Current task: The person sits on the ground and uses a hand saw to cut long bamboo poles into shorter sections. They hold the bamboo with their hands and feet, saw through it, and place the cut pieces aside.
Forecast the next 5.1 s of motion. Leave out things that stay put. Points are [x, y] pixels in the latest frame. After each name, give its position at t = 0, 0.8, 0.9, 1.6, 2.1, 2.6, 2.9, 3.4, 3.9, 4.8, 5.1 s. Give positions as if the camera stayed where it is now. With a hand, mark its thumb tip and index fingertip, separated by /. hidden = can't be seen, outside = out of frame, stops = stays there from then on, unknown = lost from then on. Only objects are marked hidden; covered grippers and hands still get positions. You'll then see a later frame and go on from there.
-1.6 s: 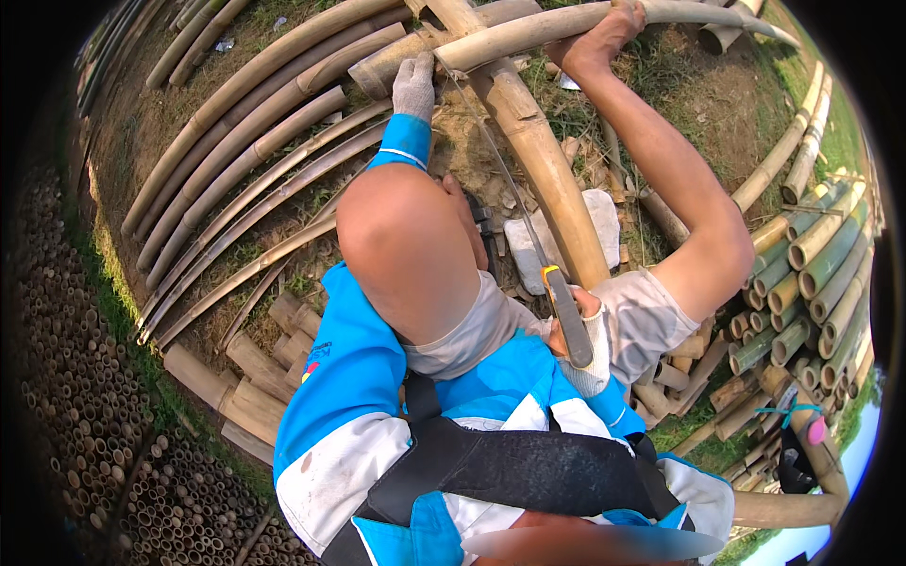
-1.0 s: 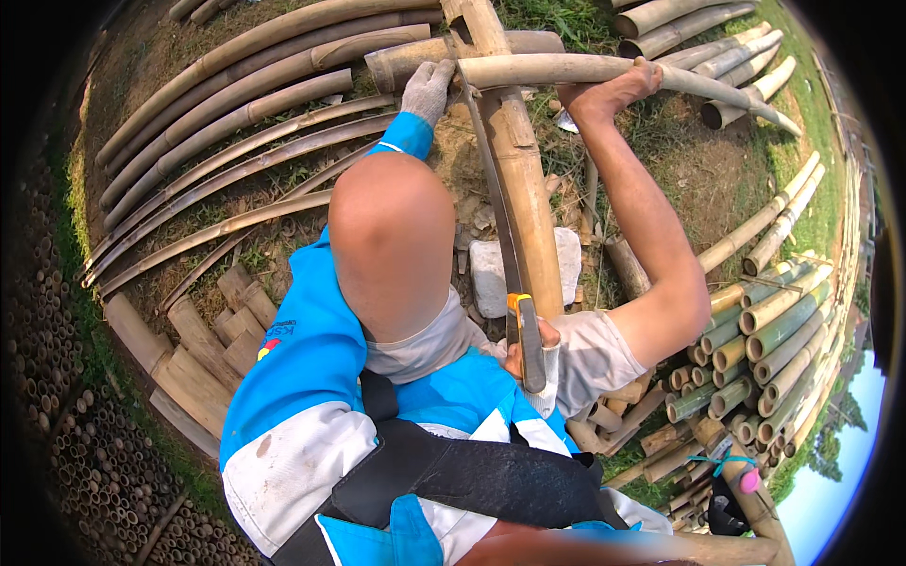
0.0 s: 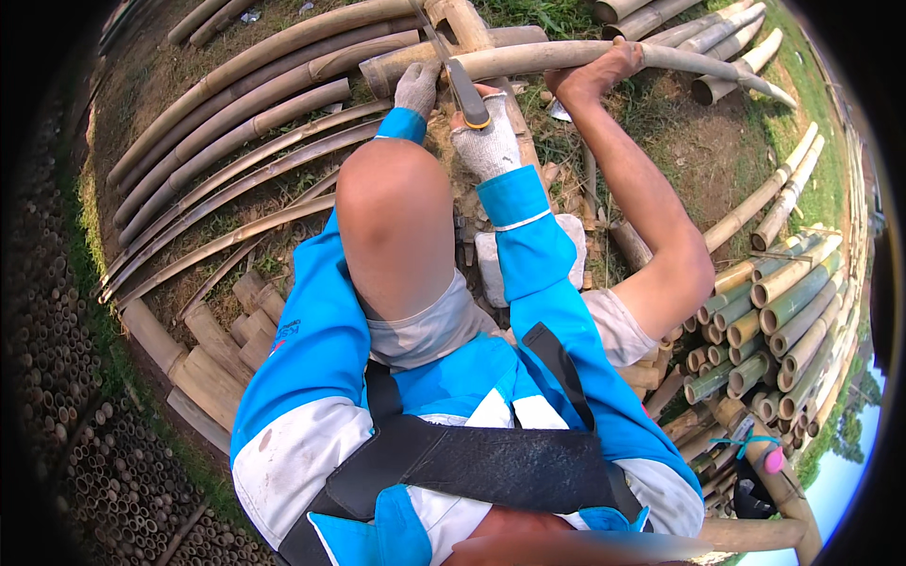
hand saw with grey and yellow handle: [447, 59] [494, 207] [501, 237] [506, 254] [464, 104] [490, 184] [496, 203] [454, 75] [477, 134] [460, 100] [505, 245]
right hand: [460, 129]/[472, 102] [501, 262]/[512, 229] [506, 285]/[516, 254] [508, 319]/[529, 284] [475, 181]/[490, 150] [498, 267]/[515, 232] [510, 295]/[529, 264] [468, 150]/[483, 117] [494, 217]/[510, 181] [474, 188]/[490, 155] [516, 311]/[533, 276]

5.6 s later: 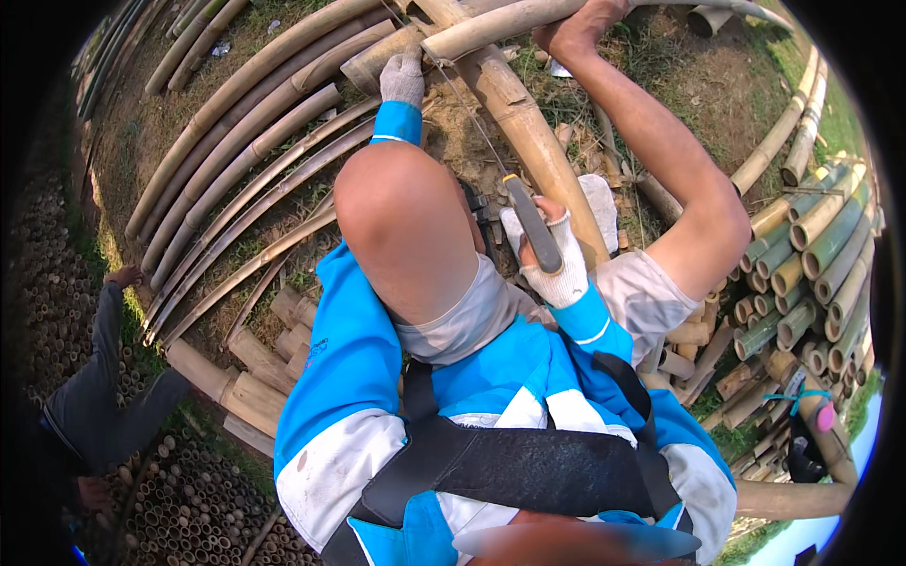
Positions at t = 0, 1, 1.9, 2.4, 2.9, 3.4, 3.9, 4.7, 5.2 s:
hand saw with grey and yellow handle: [497, 158] [462, 103] [441, 77] [426, 55] [440, 64] [441, 62] [497, 152] [537, 210] [458, 85]
right hand: [524, 240]/[534, 201] [491, 181]/[500, 139] [452, 136]/[467, 101] [453, 130]/[469, 94] [463, 137]/[476, 98] [471, 132]/[480, 97] [529, 233]/[539, 198] [549, 271]/[554, 241] [492, 165]/[497, 131]

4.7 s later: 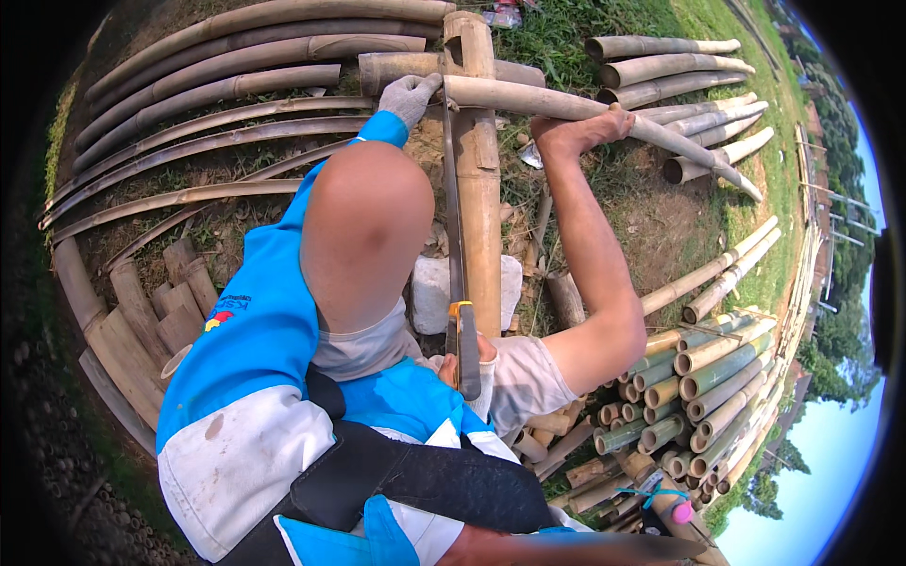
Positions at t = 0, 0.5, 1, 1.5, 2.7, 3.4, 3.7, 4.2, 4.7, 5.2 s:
hand saw with grey and yellow handle: [457, 269] [450, 129] [449, 85] [453, 211] [461, 273] [462, 275] [450, 85] [450, 172] [455, 281] [449, 154]
right hand: [447, 327]/[461, 302] [438, 213]/[459, 185] [438, 161]/[458, 136] [443, 287]/[462, 264] [446, 343]/[456, 326] [458, 296]/[474, 277] [435, 163]/[454, 142] [440, 255]/[456, 232] [441, 346]/[455, 327] [437, 242]/[454, 223]

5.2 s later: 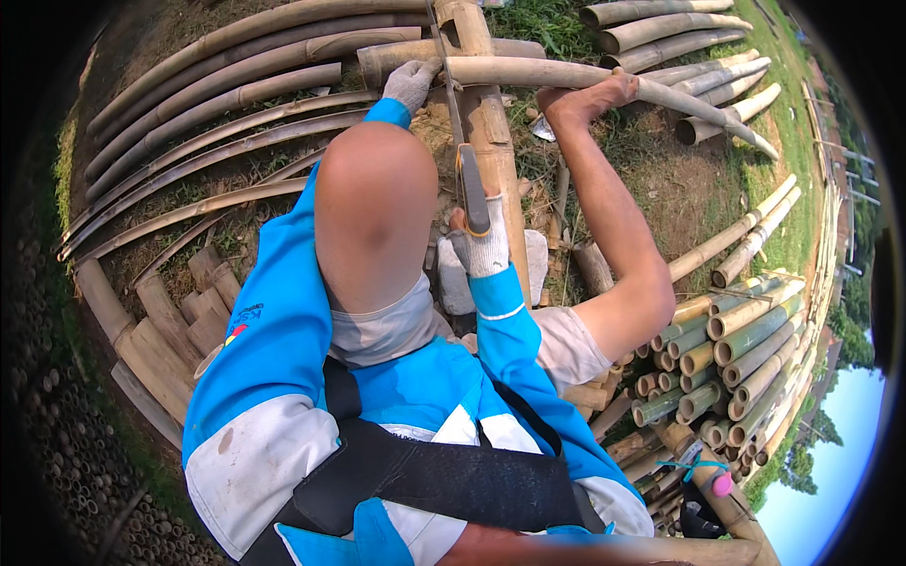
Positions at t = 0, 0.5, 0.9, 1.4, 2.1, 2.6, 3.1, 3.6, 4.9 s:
hand saw with grey and yellow handle: [459, 133] [452, 93] [479, 242] [453, 92] [473, 188] [476, 257] [449, 118] [449, 110] [454, 152]
left hand: [436, 59]/[433, 70] [436, 60]/[436, 72] [437, 63]/[439, 77] [440, 63]/[437, 72] [438, 64]/[435, 73] [429, 65]/[430, 73] [419, 60]/[424, 75] stops
right hand: [457, 220]/[472, 200] [446, 166]/[461, 147] [473, 310]/[489, 284] [446, 163]/[468, 140] [477, 259]/[494, 232] [478, 331]/[496, 303] [437, 202]/[459, 172] [434, 192]/[457, 158] [442, 234]/[461, 198]

